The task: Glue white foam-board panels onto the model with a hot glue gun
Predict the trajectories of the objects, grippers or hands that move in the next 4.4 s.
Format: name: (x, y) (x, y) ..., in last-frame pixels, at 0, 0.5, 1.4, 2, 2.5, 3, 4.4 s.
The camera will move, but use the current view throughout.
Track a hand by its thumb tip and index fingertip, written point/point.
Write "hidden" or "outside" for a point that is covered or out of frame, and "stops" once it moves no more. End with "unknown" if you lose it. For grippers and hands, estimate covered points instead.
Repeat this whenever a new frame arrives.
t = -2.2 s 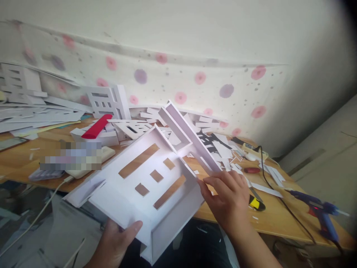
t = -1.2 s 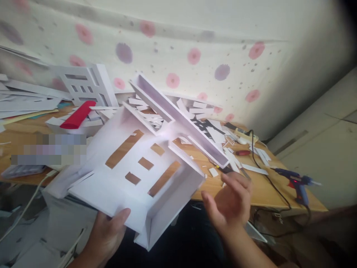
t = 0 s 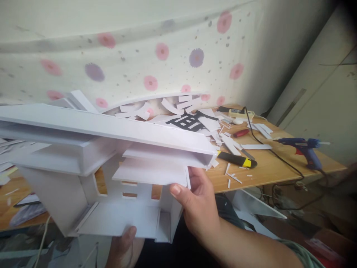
white foam-board model: (114, 175) (159, 178) (168, 213) (167, 201) (168, 199) (167, 198) (170, 194)
blue hot glue gun: (305, 147) (305, 147) (305, 147) (305, 147) (305, 147) (312, 131) (224, 154)
left hand: (133, 221)/(140, 198) (145, 256)/(148, 241) (177, 186)/(186, 185) (178, 177)/(187, 175) stops
right hand: (170, 186)/(176, 161) (200, 164)/(200, 149) (190, 182)/(197, 160) (215, 171)/(219, 156) unknown

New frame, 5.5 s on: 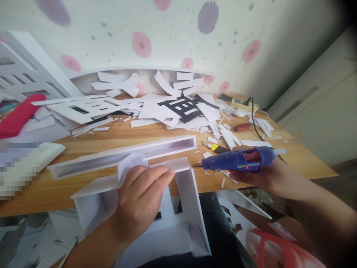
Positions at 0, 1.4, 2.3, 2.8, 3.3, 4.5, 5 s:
white foam-board model: (145, 205) (144, 206) (143, 209) (142, 208) (138, 208) (138, 212) (139, 211)
blue hot glue gun: (243, 160) (248, 160) (246, 170) (331, 141) hidden (307, 154) (307, 154)
left hand: (162, 177)/(174, 174) (162, 177)/(175, 174) (162, 178)/(173, 175) (160, 177)/(174, 176) (161, 176)/(176, 176) (78, 192)/(59, 181) (97, 192)/(91, 182)
right hand: (229, 175)/(229, 171) (233, 176)/(234, 170) (231, 182)/(234, 170) (303, 140)/(303, 148) unknown

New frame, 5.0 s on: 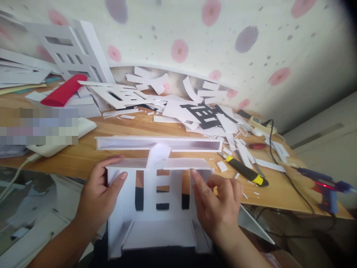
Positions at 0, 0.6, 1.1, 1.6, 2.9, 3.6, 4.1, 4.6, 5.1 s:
white foam-board model: (161, 196) (159, 196) (162, 192) (163, 186) (160, 189) (157, 190) stops
small thin white foam strip: hidden hidden hidden hidden (214, 179) (210, 171) (210, 172) (210, 170) (211, 168)
left hand: (123, 170)/(119, 160) (126, 169)/(120, 159) (159, 194)/(173, 180) (173, 189)/(185, 171) stops
right hand: (200, 184)/(193, 172) (198, 184)/(195, 169) (200, 185)/(194, 171) (213, 195)/(210, 185) (228, 184)/(223, 185) (218, 172)/(213, 177) (215, 173)/(211, 177) (215, 172)/(213, 172) (216, 170)/(215, 172)

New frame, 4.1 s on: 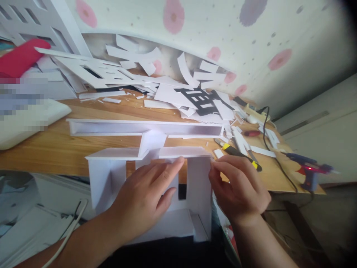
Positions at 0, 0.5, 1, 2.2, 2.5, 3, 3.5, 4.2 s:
white foam-board model: (151, 182) (150, 182) (151, 183) (153, 193) (155, 194) (159, 191) (159, 206) (168, 201)
yellow and black utility knife: (239, 154) (239, 154) (239, 154) (239, 154) (239, 154) (239, 154) (232, 152) (236, 175)
left hand: (167, 182)/(182, 160) (167, 183)/(182, 161) (167, 183)/(181, 161) (109, 172)/(110, 148) (125, 166)/(132, 150) (179, 161)/(188, 152) (188, 162)/(193, 166) (202, 163)/(202, 166)
right hand: (217, 163)/(213, 168) (217, 162)/(216, 163) (217, 159)/(217, 162) (205, 174)/(200, 166) (212, 175)/(203, 168) (203, 182)/(204, 166) (238, 159)/(235, 150) (248, 185)/(243, 170)

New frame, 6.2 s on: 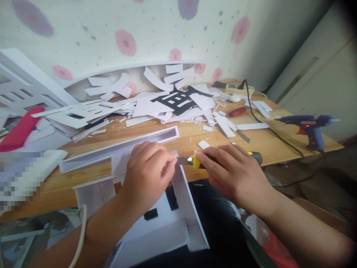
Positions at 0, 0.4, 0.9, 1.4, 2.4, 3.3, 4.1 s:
white foam-board model: (141, 201) (141, 201) (141, 202) (141, 203) (141, 203) (141, 203) (137, 209)
yellow and black utility knife: (220, 159) (219, 164) (213, 168) (211, 170) (210, 170) (220, 165) (224, 156)
left hand: (171, 157)/(173, 165) (167, 157)/(170, 167) (166, 157)/(169, 166) (166, 157)/(168, 166) (165, 157)/(167, 166) (158, 160)/(161, 168) (43, 180)/(40, 181)
right hand: (209, 169)/(198, 157) (209, 172)/(198, 158) (205, 174)/(194, 160) (207, 175)/(196, 161) (207, 175)/(197, 161) (218, 168)/(208, 155) (176, 164)/(183, 141)

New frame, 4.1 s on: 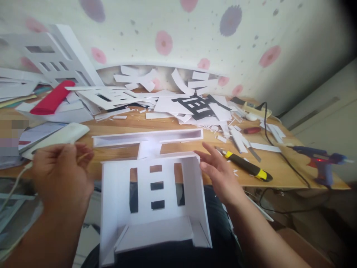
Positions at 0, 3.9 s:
white foam-board model: (155, 195) (139, 190)
right hand: (199, 163)/(203, 144) (212, 174)/(215, 157)

